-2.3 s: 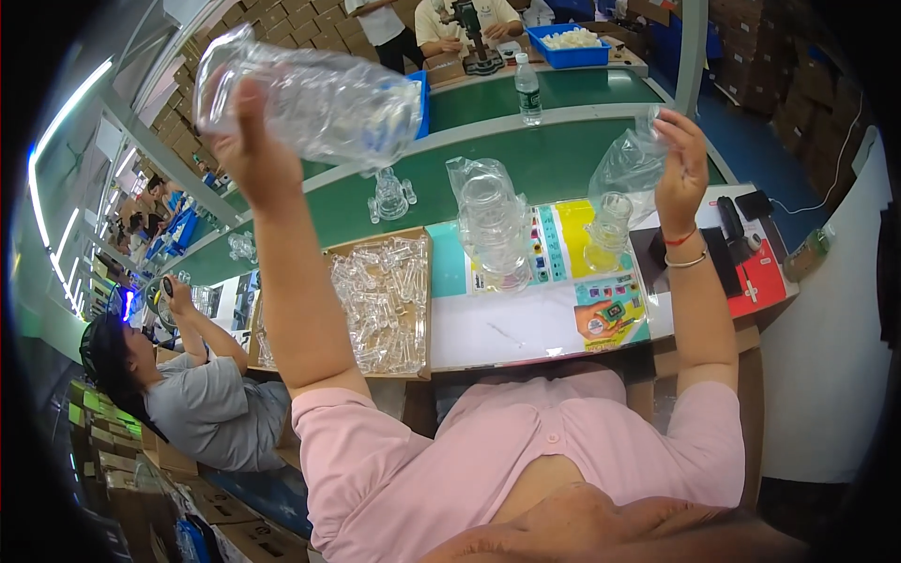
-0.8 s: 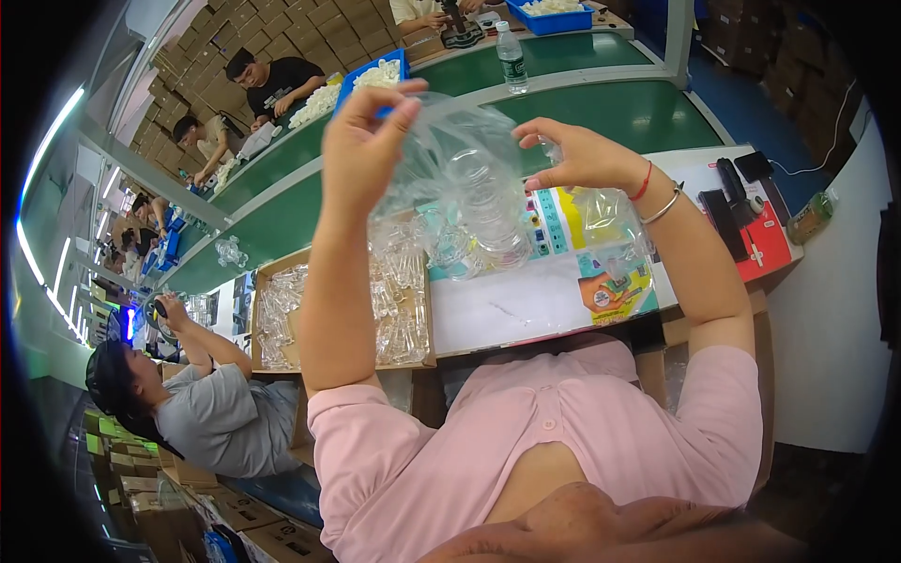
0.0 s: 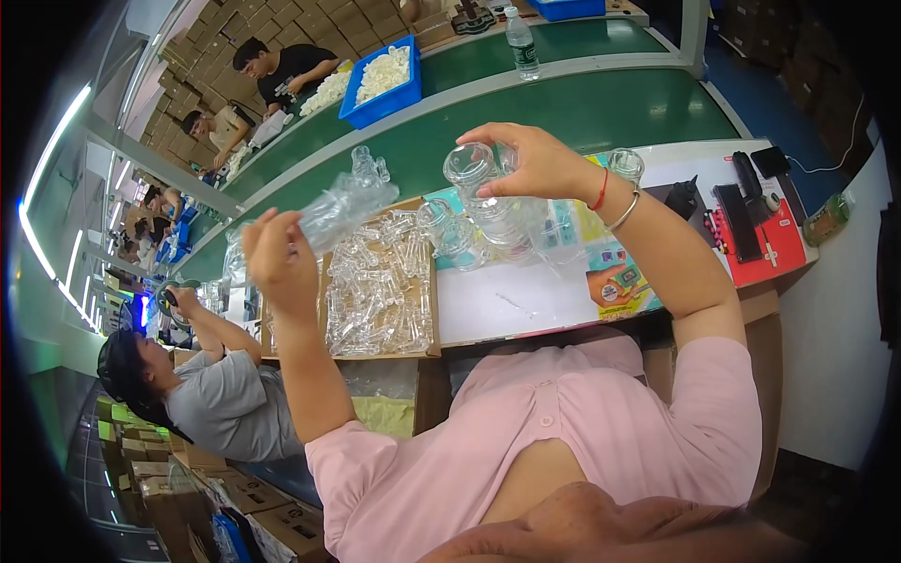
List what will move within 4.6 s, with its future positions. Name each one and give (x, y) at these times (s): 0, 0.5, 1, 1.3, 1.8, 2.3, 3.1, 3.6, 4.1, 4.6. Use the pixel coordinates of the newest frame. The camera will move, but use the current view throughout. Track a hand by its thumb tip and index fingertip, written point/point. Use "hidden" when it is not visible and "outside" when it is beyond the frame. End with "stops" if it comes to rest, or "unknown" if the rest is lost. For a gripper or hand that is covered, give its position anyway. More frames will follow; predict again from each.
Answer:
clear plastic robot body: (481, 186) (493, 103) (558, 147) (562, 179) stops
clear plastic bag: (552, 239) (579, 166) (602, 207) hidden hidden hidden hidden hidden hidden hidden
clear plastic bag: (324, 218) (435, 261) (270, 244) (402, 347) (464, 357) (414, 380) (370, 399) hidden hidden hidden
black glue bottle: (679, 201) (679, 201) (679, 201) (679, 201) (679, 201) (679, 201) (679, 201) (679, 201) (703, 204) (722, 196)
left hand: (289, 220)/(293, 215) (475, 193)/(443, 143) (258, 259)/(245, 242) (386, 337)/(378, 310) (443, 365)/(435, 347) (393, 449)/(384, 429) (304, 397)/(299, 393) (379, 319)/(363, 304) (309, 315)/(305, 313) (303, 312)/(296, 309)
right hand: (486, 194)/(467, 140) (502, 67)/(496, 4) (554, 137)/(564, 95) (571, 168)/(571, 131) (606, 431)/(599, 397) (730, 479)/(745, 486) (736, 457)/(746, 463) (738, 248)/(760, 219) (698, 203)/(717, 190) (699, 196)/(707, 189)

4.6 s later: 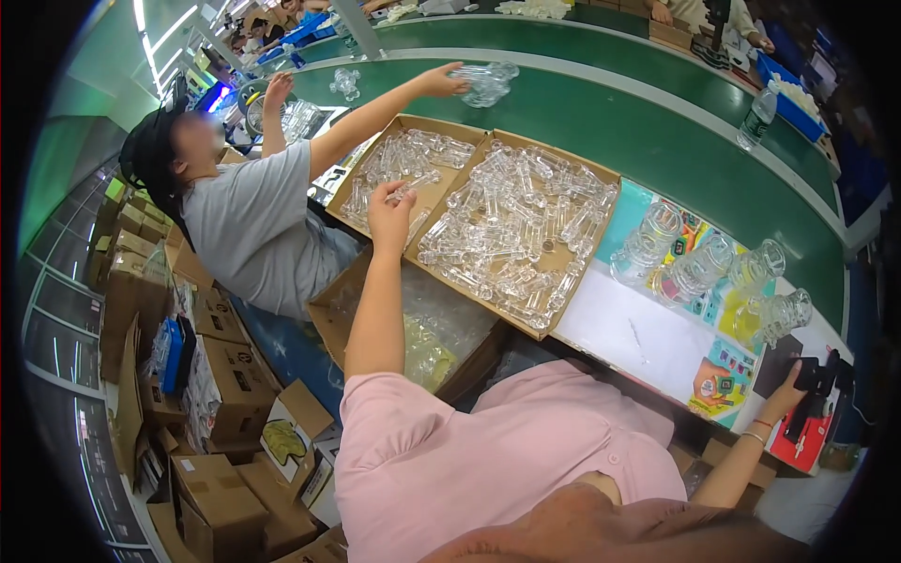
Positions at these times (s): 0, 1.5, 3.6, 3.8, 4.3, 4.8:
black glue bottle: (808, 374) (729, 420) (698, 470) (690, 476) (681, 481) (694, 464)
clear plastic robot arm: (410, 187) (682, 364) (646, 382) (649, 407) (647, 400) (646, 381)
left hand: (413, 192)/(404, 184) (645, 392)/(652, 361) (638, 399)/(651, 356) (634, 403)/(644, 362) stops
right hand: (797, 361)/(803, 359) (738, 435)/(751, 393) (684, 490)/(728, 452) (673, 502)/(719, 465) (660, 503)/(710, 470) (676, 493)/(721, 452)

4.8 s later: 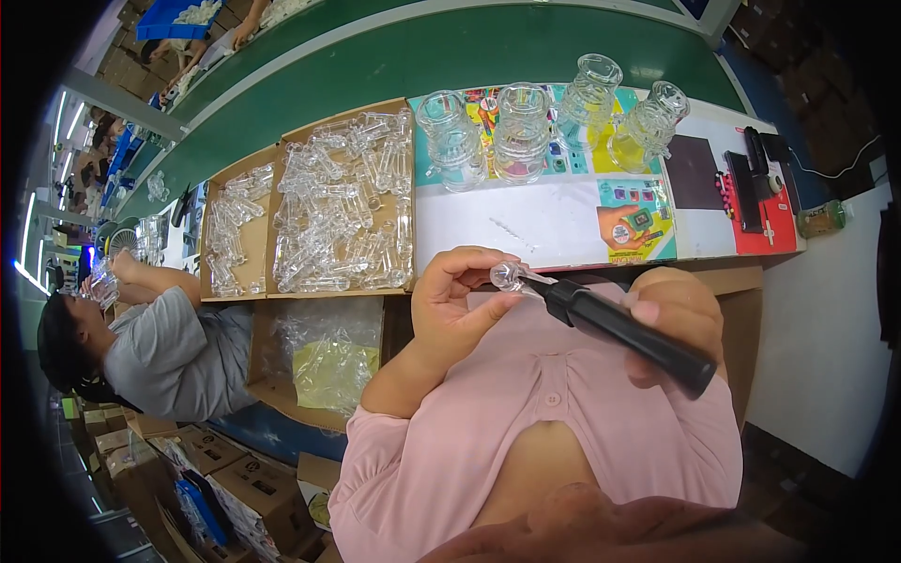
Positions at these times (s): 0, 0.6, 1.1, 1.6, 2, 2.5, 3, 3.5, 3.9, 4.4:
black glue bottle: (629, 334) (642, 189) (653, 192) (650, 194) (654, 202) (655, 206) (665, 252) (642, 311) (647, 298) (651, 284)
clear plastic robot arm: (512, 277) (494, 185) (480, 210) stops
clear plastic robot arm: hidden hidden hidden (386, 216) (466, 236) (525, 239) (547, 235) (543, 237) stops
left hand: (517, 298)/(491, 260) (502, 200)/(487, 175) (440, 235)/(427, 215) (405, 223)/(378, 201) (456, 226)/(475, 197) (474, 238)/(497, 222) (532, 278)/(510, 246) (529, 286)/(502, 255) (530, 289)/(507, 259) (526, 286)/(513, 258)
right hand: (617, 385)/(641, 312) (664, 171)/(648, 174) (673, 175)/(653, 178) (670, 175)/(653, 184) (677, 183)/(656, 184) (682, 188)/(661, 188) (701, 248)/(676, 204) (642, 356)/(655, 270) (652, 337)/(653, 257) (659, 289)/(648, 243)

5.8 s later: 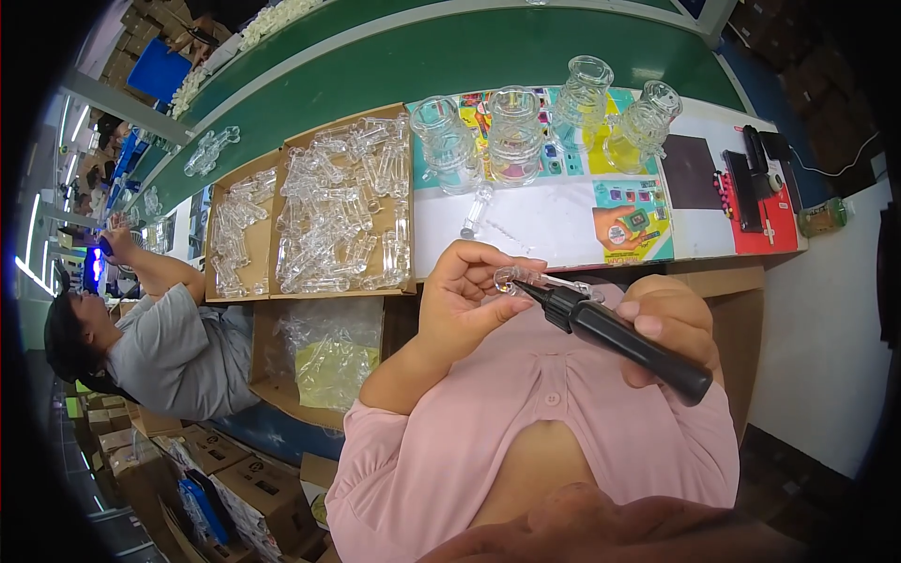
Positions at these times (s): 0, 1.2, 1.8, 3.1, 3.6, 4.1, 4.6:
clear plastic robot body: (514, 135) (514, 135) (514, 135) (517, 123) (559, 194) (563, 216) (567, 234)
black glue bottle: (628, 342) (674, 228) (713, 175) (703, 168) stops
clear plastic robot arm: (542, 283) (539, 257) (572, 245) (633, 211) (652, 230) (632, 263) (626, 284)
left hand: (528, 304)/(501, 257) (529, 281)/(509, 252) (562, 221)/(570, 209) (550, 150)/(498, 94) (577, 236)/(534, 167) (585, 312)/(520, 187) (576, 331)/(523, 210)
right hand: (616, 383)/(643, 324) (721, 220)/(730, 175) (710, 169)/(722, 163) (653, 207)/(653, 176) (675, 229)/(673, 194) (635, 276)/(647, 229) (627, 294)/(641, 248)

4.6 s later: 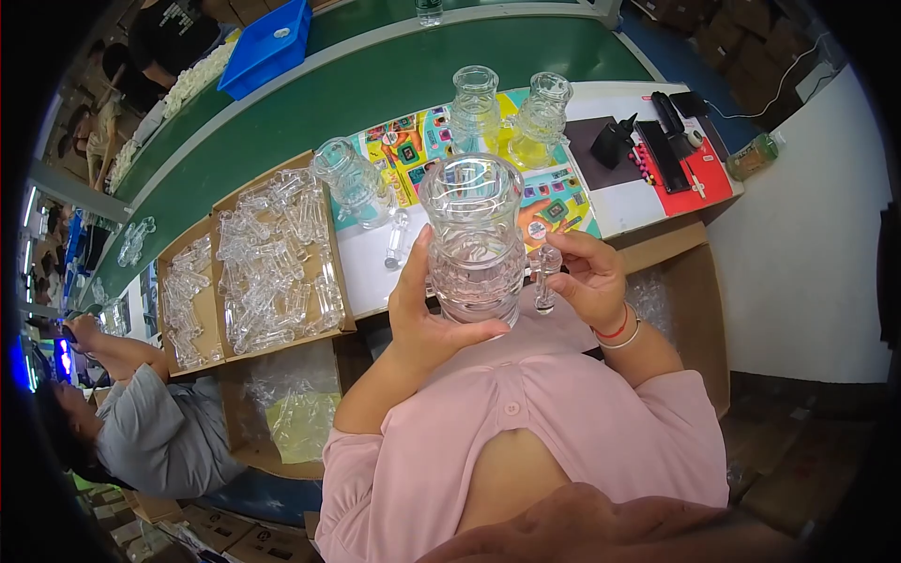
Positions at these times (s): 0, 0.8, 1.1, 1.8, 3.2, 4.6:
clear plastic robot body: (474, 242) (418, 259) (421, 286) (459, 251) (364, 310) (402, 289)
clear plastic robot arm: (397, 241) (397, 241) (397, 241) (397, 241) (397, 241) (467, 277)
clear plastic robot arm: (543, 274) hidden hidden (521, 300) (381, 326) (382, 341)
left hand: (505, 332)/(424, 229) (463, 343)/(369, 246) (467, 350)/(448, 255) (482, 320)/(459, 242) (358, 348)/(360, 284) (428, 344)/(387, 271)
right hand: (548, 284)/(550, 237) (556, 312)/(533, 228) (582, 341)/(499, 316) (549, 175)/(485, 191) (438, 285)/(414, 268) (474, 301)/(451, 264)

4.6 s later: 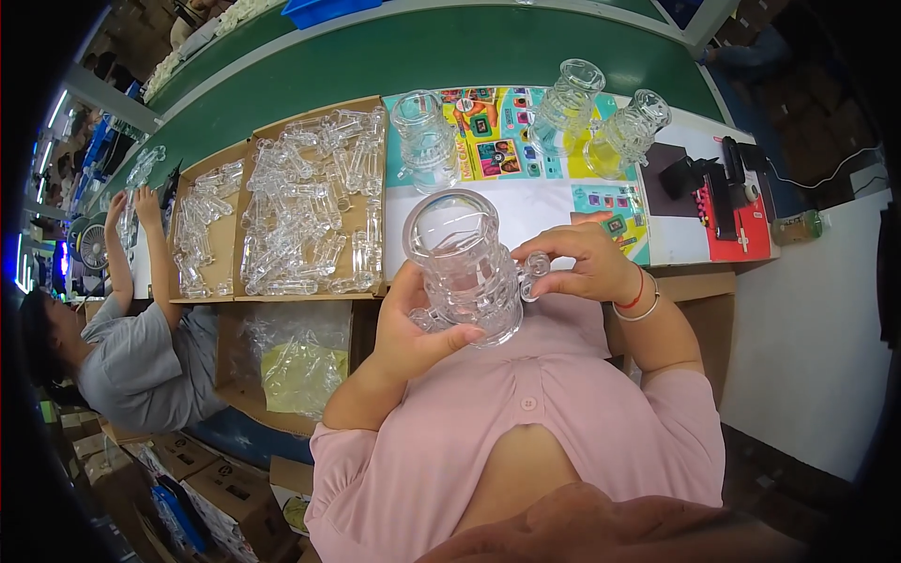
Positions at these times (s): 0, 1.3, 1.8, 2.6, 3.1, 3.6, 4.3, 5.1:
clear plastic robot body: (465, 270) (435, 271) (378, 238) (352, 49) stops
black glue bottle: (683, 176) (683, 176) (683, 176) (683, 176) (683, 176) (683, 176) (708, 215) (682, 228)
clear plastic robot arm: (534, 274) (510, 252) (439, 134) (383, 54) (383, 54) (383, 54) hidden hidden
clear plastic robot arm: (425, 320) hidden hidden (339, 57) (339, 57) (339, 57) hidden hidden
clear plastic robot arm: hidden hidden hidden hidden hidden (204, 226) (506, 222) (518, 252)
left hand: (483, 337)/(451, 247) (463, 312)/(443, 226) (364, 230)/(351, 205) (322, 86)/(304, 71) (240, 208)/(226, 215) (213, 219)/(212, 229) (483, 257)/(474, 215) (496, 295)/(484, 258)
right hand: (534, 301)/(519, 256) (534, 267)/(511, 228) (550, 239)/(544, 215) (557, 247)/(553, 236) (558, 244)/(555, 236) (713, 205)/(746, 201) (696, 240)/(712, 203) (721, 226)/(692, 179)

